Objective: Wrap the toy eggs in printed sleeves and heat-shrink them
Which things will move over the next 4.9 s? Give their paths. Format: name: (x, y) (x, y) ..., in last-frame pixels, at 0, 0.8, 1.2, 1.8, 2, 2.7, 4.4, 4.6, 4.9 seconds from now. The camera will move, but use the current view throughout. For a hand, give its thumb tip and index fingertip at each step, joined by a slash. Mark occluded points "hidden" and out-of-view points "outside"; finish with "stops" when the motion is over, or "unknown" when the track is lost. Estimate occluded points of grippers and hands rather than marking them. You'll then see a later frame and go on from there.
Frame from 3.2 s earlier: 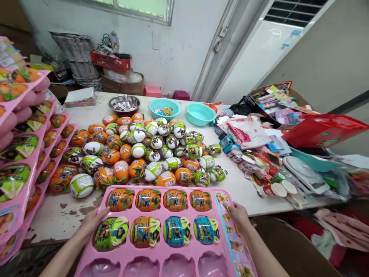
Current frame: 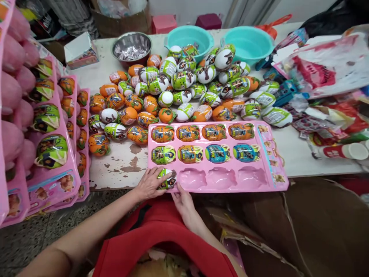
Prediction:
green and white toy egg: (184, 112) (184, 112) (184, 112) (184, 112) (184, 112) (200, 158) (191, 176) stops
left hand: (166, 189)/(172, 174) (162, 174)/(156, 169) unknown
right hand: (178, 181)/(179, 182) (174, 177)/(175, 179) (172, 177)/(173, 178) (169, 181)/(171, 182) (170, 180)/(172, 180) (236, 159)/(219, 152) unknown

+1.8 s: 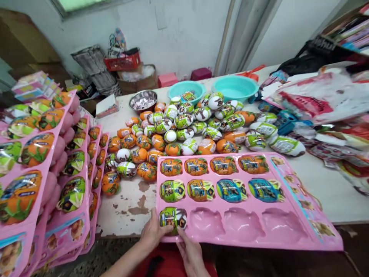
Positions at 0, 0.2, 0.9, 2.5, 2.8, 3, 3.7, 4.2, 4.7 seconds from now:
pink plastic egg tray: (234, 200) (234, 197) (231, 197) (231, 197) (231, 197) (231, 197) (217, 195) (222, 195) (224, 196)
green and white toy egg: (190, 146) (190, 146) (209, 196) (203, 219) (203, 219) (203, 219) hidden hidden hidden
green and white toy egg: hidden hidden hidden (224, 131) (219, 130) (228, 134) (258, 229) (254, 226) (250, 224)
left hand: (169, 220)/(160, 207) (168, 175)/(163, 165) (217, 214)/(209, 179) (222, 138)/(226, 131) (223, 134)/(223, 129) (230, 149)/(229, 133) (267, 242)/(267, 229) (280, 254)/(287, 230) (287, 139)/(270, 125)
right hand: (178, 226)/(181, 226) (179, 225)/(183, 224) (244, 202)/(227, 191) unknown

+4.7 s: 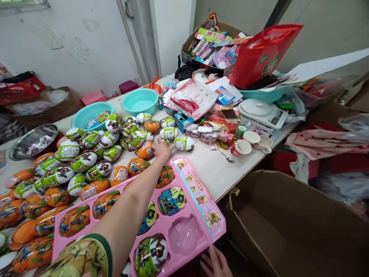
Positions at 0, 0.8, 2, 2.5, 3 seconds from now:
pink plastic egg tray: (140, 225) (141, 226) (75, 273) outside hidden
green and white toy egg: (163, 144) (188, 231) hidden hidden hidden
left hand: (173, 143)/(161, 135) (194, 247)/(201, 230) outside unknown

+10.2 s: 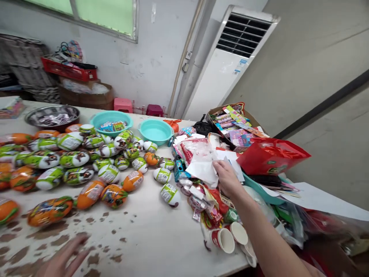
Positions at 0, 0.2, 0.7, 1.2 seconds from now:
white tissue: (203, 168) (161, 208) (51, 269) hidden
left hand: (113, 223)/(113, 209) (126, 227)/(123, 198) (50, 238)/(49, 243) outside
right hand: (213, 161)/(212, 166) (169, 186)/(172, 188) (65, 253)/(101, 220) outside

